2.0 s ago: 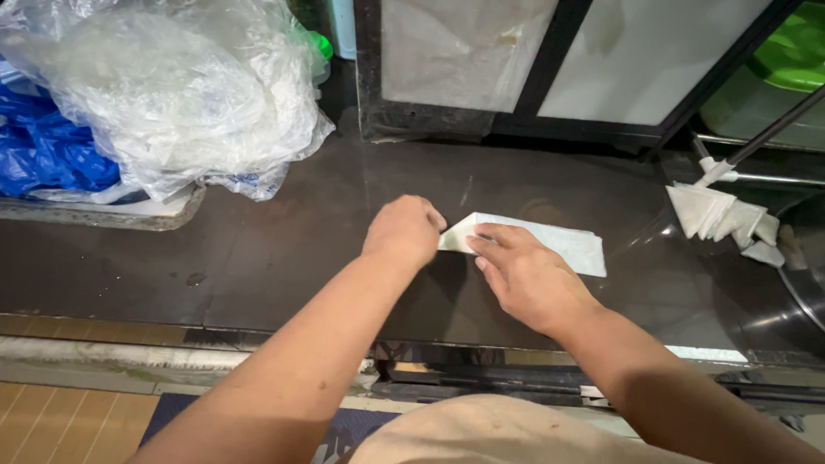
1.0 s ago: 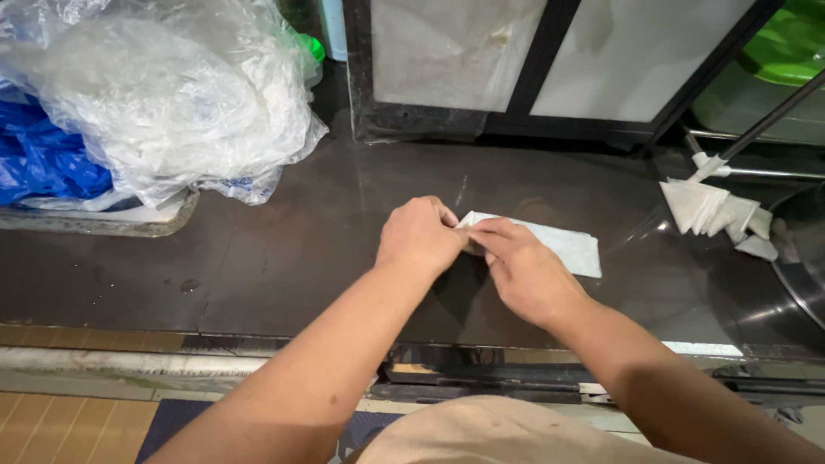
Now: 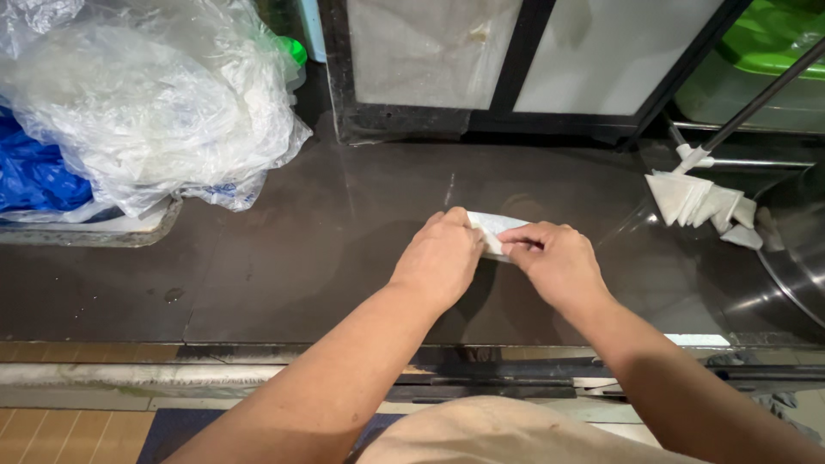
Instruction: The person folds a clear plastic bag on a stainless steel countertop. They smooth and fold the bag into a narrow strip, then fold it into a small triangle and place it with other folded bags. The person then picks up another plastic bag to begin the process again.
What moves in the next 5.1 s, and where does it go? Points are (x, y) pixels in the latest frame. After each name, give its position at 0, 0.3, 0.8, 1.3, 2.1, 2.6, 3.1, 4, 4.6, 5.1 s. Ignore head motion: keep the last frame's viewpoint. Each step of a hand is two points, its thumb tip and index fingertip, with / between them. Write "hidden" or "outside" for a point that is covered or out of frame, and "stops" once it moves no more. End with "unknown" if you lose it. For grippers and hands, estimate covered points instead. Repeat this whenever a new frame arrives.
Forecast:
left hand: (477, 244)/(473, 242) (465, 248)/(480, 238) (467, 253)/(483, 233) (465, 250)/(481, 234) (465, 232)/(475, 229) (462, 230)/(467, 217) (478, 261)/(497, 243) (485, 259)/(490, 248) (470, 241)/(454, 229) (500, 239)/(485, 208)
right hand: (508, 249)/(505, 237) (507, 255)/(502, 242) (515, 260)/(517, 234) (501, 264)/(497, 254) (492, 271)/(492, 260) (503, 248)/(506, 242) (510, 244)/(516, 234) (516, 256)/(510, 230) (522, 260)/(495, 229) (515, 256)/(495, 228)

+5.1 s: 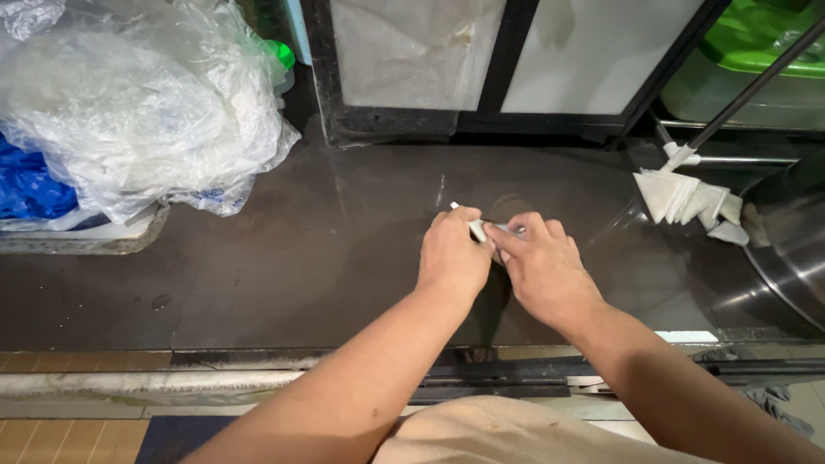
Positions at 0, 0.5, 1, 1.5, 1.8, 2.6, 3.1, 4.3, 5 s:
folded translucent white plastic bag: (481, 232) (460, 217) (498, 229) (510, 245) (510, 245) (499, 232) (489, 233) (484, 242) (481, 235)
left hand: (490, 240)/(475, 209) (455, 245)/(446, 182) (465, 254)/(490, 228) (476, 269)/(486, 256) (470, 257)/(493, 242) (470, 252)/(483, 242) (458, 258)/(471, 218) (463, 253)/(465, 213) (487, 242)/(459, 200)
right hand: (506, 257)/(486, 229) (499, 255)/(471, 230) (531, 253)/(501, 237) (542, 241)/(521, 228) (532, 249)/(550, 253) (533, 229)/(531, 221) (498, 233)/(495, 190) (487, 228)/(490, 223) (498, 229)/(493, 221)

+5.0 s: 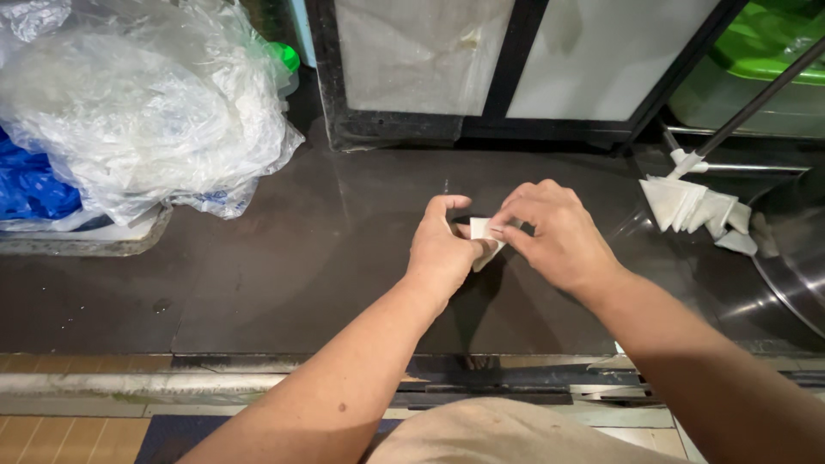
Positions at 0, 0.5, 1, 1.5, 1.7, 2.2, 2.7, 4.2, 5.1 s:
folded translucent white plastic bag: (486, 240) (485, 233) (483, 235) (486, 254) (484, 258) (486, 258) (485, 257) (482, 255) (490, 247)
left hand: (492, 247)/(464, 205) (489, 245)/(472, 200) (483, 247)/(480, 211) (486, 257)/(475, 234) (479, 258)/(477, 237) (489, 260)/(477, 249) (491, 259)/(477, 247) (497, 250)/(488, 244) (500, 253)/(499, 238)
right hand: (502, 234)/(497, 226) (500, 235)/(505, 221) (500, 242)/(501, 228) (496, 246)/(495, 235) (497, 251)/(497, 237) (506, 238)/(500, 231) (507, 242)/(500, 229) (510, 255)/(509, 237) (513, 259)/(514, 249)

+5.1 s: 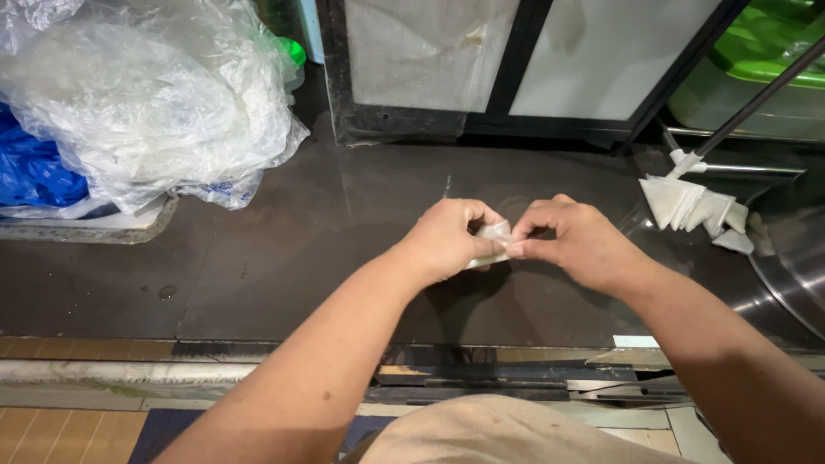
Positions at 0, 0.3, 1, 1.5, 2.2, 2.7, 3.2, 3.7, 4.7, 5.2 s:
folded translucent white plastic bag: (492, 242) (493, 239) (489, 233) (496, 231) (496, 228) (491, 222) (478, 223) stops
left hand: (503, 249)/(502, 234) (496, 256)/(506, 226) (493, 247)/(498, 180) (501, 243)/(500, 202) (502, 239)/(497, 190) (491, 225)/(490, 188) (475, 204)/(468, 180) (475, 200)/(475, 177) (471, 200)/(470, 178) (480, 200)/(482, 178)
right hand: (515, 254)/(517, 245) (512, 244)/(516, 227) (496, 235)/(503, 233) (506, 220)/(504, 227) (506, 216)/(510, 216) (507, 210)/(509, 206) (496, 231)/(503, 215) (495, 224)/(488, 217) (495, 233)/(501, 235) (507, 228)/(499, 222)

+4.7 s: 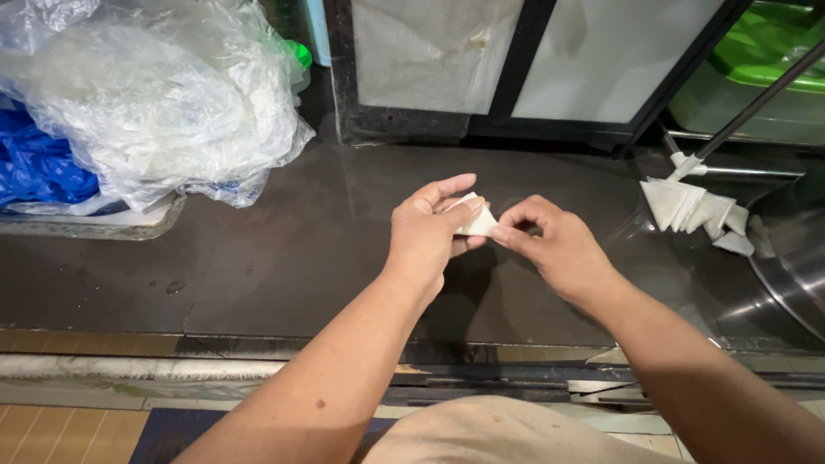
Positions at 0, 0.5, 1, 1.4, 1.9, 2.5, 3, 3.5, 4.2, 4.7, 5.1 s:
folded translucent white plastic bag: (477, 219) (482, 220) (485, 233) (489, 218) (505, 245) (489, 240) (476, 243) (466, 229) (478, 232) (478, 221) (486, 227)
left hand: (475, 201)/(473, 179) (484, 201)/(486, 179) (489, 211)/(491, 189) (482, 212)/(484, 218) (495, 226)/(492, 233) (478, 221)/(479, 227) (485, 220)/(478, 230) (471, 209)/(465, 219) (476, 218)/(470, 228) (468, 199)/(470, 215) (487, 227)/(485, 222)
right hand: (498, 234)/(504, 236) (510, 229)/(502, 223) (494, 236)/(489, 259) (503, 225)/(494, 246) (506, 208)/(507, 235) (494, 230)/(486, 245) (482, 242)/(478, 255) (485, 248)/(477, 261) (498, 221)/(486, 237) (507, 227)/(499, 212) (506, 216)/(497, 220)

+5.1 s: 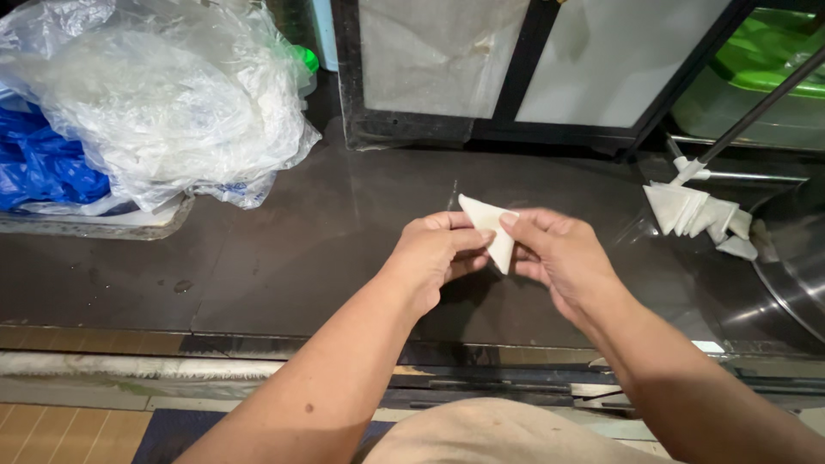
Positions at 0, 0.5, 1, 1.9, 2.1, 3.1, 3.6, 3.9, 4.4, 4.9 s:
folded translucent white plastic bag: (491, 229) (499, 246) (482, 247) (478, 236) (474, 231) (508, 254) (497, 239) (485, 249) (476, 241) (484, 233)
left hand: (492, 230)/(491, 225) (491, 223)/(489, 233) (490, 225)/(490, 232) (475, 210)/(474, 220) (465, 204)/(469, 221) (491, 255)/(490, 250) (491, 238)/(490, 238) (495, 230)/(495, 239) (475, 212)/(474, 230) (477, 232)/(466, 217)
right hand: (512, 219)/(502, 223) (506, 216)/(492, 236) (492, 248)/(489, 261) (502, 252)/(495, 262) (505, 251)/(496, 262) (509, 224)/(502, 240) (511, 243)/(503, 253) (503, 248)/(494, 258) (508, 250)/(500, 262) (518, 247)/(508, 261)

